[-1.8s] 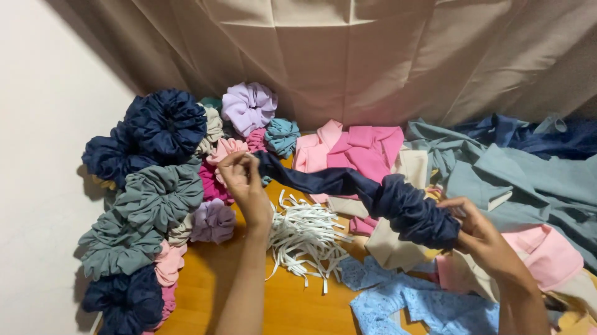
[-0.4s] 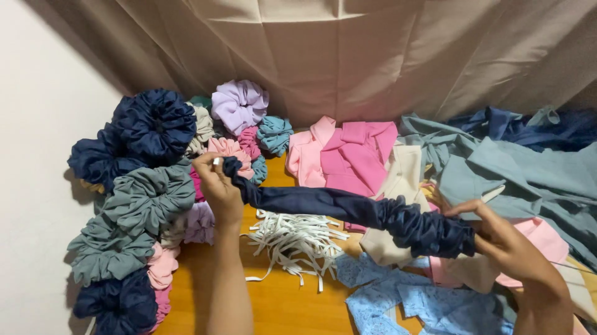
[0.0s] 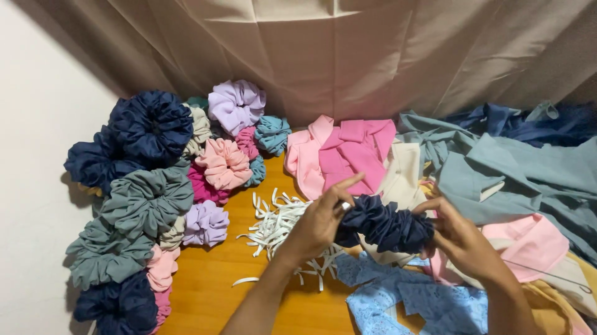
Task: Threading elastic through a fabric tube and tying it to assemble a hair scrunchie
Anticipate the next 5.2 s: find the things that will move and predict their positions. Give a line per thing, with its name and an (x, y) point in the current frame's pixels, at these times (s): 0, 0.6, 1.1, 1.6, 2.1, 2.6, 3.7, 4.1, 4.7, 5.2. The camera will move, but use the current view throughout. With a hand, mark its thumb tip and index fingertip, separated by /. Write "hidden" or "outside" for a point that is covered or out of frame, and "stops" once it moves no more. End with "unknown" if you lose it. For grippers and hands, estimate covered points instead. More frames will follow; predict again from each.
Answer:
navy satin fabric tube: (384, 225) (372, 219) (384, 216) (389, 212) (385, 228) (373, 218) (384, 217) (372, 218) (377, 212) (362, 205)
white elastic strip: (345, 206) (303, 186) (338, 199) (353, 222) (370, 245) hidden hidden hidden hidden hidden
thin metal threading rod: (527, 267) (527, 264) (518, 251) (532, 249) (524, 255) (521, 247) (523, 232) (518, 224) (498, 226) (530, 228)
left hand: (341, 212)/(351, 205) (301, 189)/(305, 179) (329, 200)/(341, 201) (324, 220)/(334, 218) (367, 243)/(369, 244) (333, 221)/(330, 222) (360, 234)/(364, 233) (345, 223)/(347, 223) (365, 234)/(371, 229) (287, 203)/(314, 190)
right hand: (427, 228)/(415, 217) (424, 228)/(412, 213) (430, 224)/(414, 206) (451, 222)/(434, 205) (429, 224)/(416, 209) (430, 220)/(415, 204) (429, 206)/(413, 193) (418, 204)/(401, 192) (407, 207)/(389, 184) (437, 202)/(424, 188)

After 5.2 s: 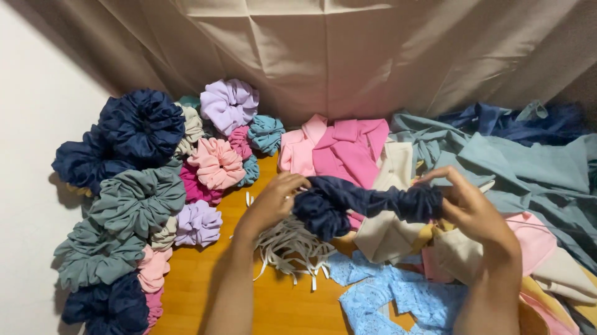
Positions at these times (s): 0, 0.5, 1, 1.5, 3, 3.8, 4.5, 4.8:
navy satin fabric tube: (359, 202) (372, 213) (370, 207) (367, 215) (362, 210) (378, 229) (351, 219) (347, 219)
thin metal threading rod: (524, 223) (501, 223) (500, 227) (496, 229) (495, 224) (486, 237) (474, 229) (473, 233)
left hand: (284, 200)/(311, 188) (351, 222)/(361, 220) (350, 223)/(357, 219) (352, 221)/(357, 218) (333, 211)/(347, 206) (358, 229)/(375, 222) (355, 212)/(359, 214) (340, 203)/(351, 201)
right hand: (433, 199)/(420, 185) (400, 202)/(384, 179) (407, 198)/(394, 176) (402, 204)/(387, 187) (401, 198)/(393, 182) (390, 209)/(378, 193) (367, 196)/(359, 180) (366, 189)/(362, 178)

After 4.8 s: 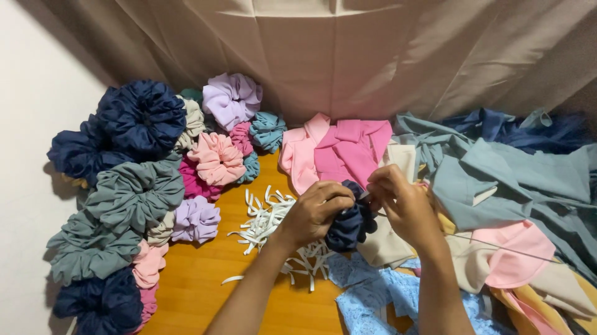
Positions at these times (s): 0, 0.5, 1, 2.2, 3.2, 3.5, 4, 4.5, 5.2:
navy satin fabric tube: (351, 221) (326, 196) (326, 190) (352, 210) (352, 179) (362, 182) (355, 209) (352, 222) (350, 215)
white elastic strip: (364, 195) (312, 197) (303, 191) (356, 197) (359, 197) (383, 174) (374, 181) (355, 199) (356, 186)
thin metal threading rod: (480, 241) (467, 235) (455, 235) (468, 248) stops
left hand: (345, 205)/(355, 204) (310, 192)/(322, 195) (301, 189)/(312, 191) (353, 196)/(361, 196) (357, 193)/(366, 193) (361, 194)/(365, 197) (369, 213)/(377, 217) (357, 196)/(367, 194) (355, 188)/(349, 177)
right hand: (371, 192)/(367, 181) (354, 182)/(354, 174) (362, 187)/(361, 181) (365, 189)/(361, 185) (375, 182)/(376, 178) (392, 172)/(390, 170) (391, 176)/(390, 174) (371, 182)/(367, 180) (357, 179)/(358, 177)

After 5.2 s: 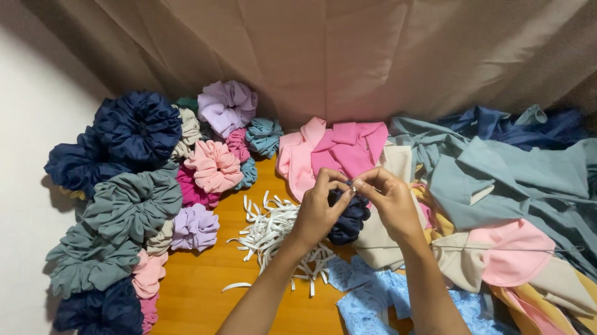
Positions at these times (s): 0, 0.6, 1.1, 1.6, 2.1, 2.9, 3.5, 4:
navy satin fabric tube: (348, 218) (344, 219) (320, 196) (352, 235) (358, 243) (353, 258) (335, 222) (343, 213)
white elastic strip: (353, 189) (350, 188) (355, 189) (359, 190) (382, 189) (386, 191) (336, 173) (349, 179)
left hand: (351, 191)/(344, 180) (348, 193)/(348, 185) (355, 207)/(353, 176) (366, 201)/(360, 193) (377, 203)/(374, 201) (377, 215)/(374, 215) (344, 178)/(346, 174) (349, 186)/(352, 184)
right hand: (354, 182)/(354, 180) (346, 193)/(348, 185) (339, 193)/(338, 190) (370, 175)/(370, 173) (407, 163)/(410, 163) (408, 161)/(412, 161) (345, 189)/(346, 190) (358, 183)/(359, 185)

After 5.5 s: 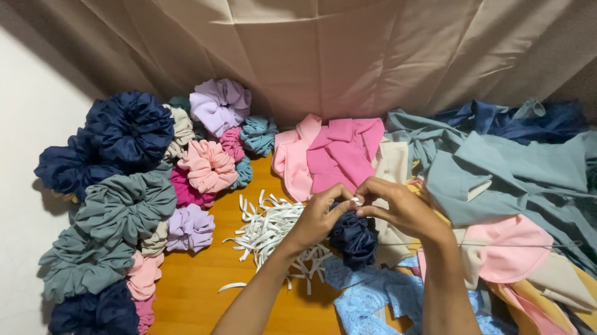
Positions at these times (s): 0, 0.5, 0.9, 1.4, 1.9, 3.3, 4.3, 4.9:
navy satin fabric tube: (354, 237) (357, 229) (355, 221) (349, 212) (343, 206) (340, 201) (353, 218) (344, 209)
white elastic strip: (356, 200) (352, 199) (347, 194) (342, 187) (344, 182) (344, 179) (348, 187) (340, 178)
left hand: (354, 201)/(358, 205) (350, 196)/(350, 202) (346, 190)/(346, 198) (339, 184)/(340, 189) (340, 179)/(343, 181) (347, 182)/(347, 176) (348, 191)/(351, 188) (339, 177)/(338, 175)
right hand: (356, 213)/(358, 206) (358, 203)/(357, 200) (353, 194)/(350, 194) (349, 187)/(347, 186) (349, 179)/(351, 181) (349, 175)/(348, 177) (353, 182)/(367, 176) (343, 181)/(346, 177)

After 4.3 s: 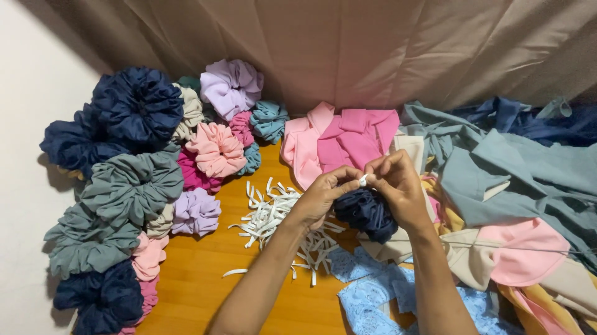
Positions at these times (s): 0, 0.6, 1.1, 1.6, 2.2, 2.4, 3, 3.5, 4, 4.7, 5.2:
navy satin fabric tube: (366, 212) (356, 202) (361, 208) (353, 209) (354, 211) (351, 226) (325, 221) (345, 219) (334, 216) (355, 178) (359, 188)
white elastic strip: (363, 180) (354, 170) (362, 174) (371, 177) (359, 192) (370, 196) (359, 204) (360, 200) (365, 199) (345, 153) hidden
left hand: (362, 184)/(366, 181) (353, 169)/(351, 167) (366, 182)/(363, 169) (357, 184)/(345, 181) (360, 193)/(356, 184) (360, 206)/(362, 205) (334, 201)/(346, 203) (356, 200)/(356, 202) (343, 198)/(344, 201) (356, 199)/(348, 139) (339, 183)/(338, 167)
right hand: (368, 175)/(384, 170) (357, 173)/(360, 169) (368, 176)/(372, 177) (392, 170)/(392, 169) (359, 190)/(369, 197) (370, 201)/(379, 208) (370, 206)/(383, 215) (362, 192)/(364, 203) (375, 200)/(383, 211) (367, 187)/(377, 150) (400, 188)/(395, 158)

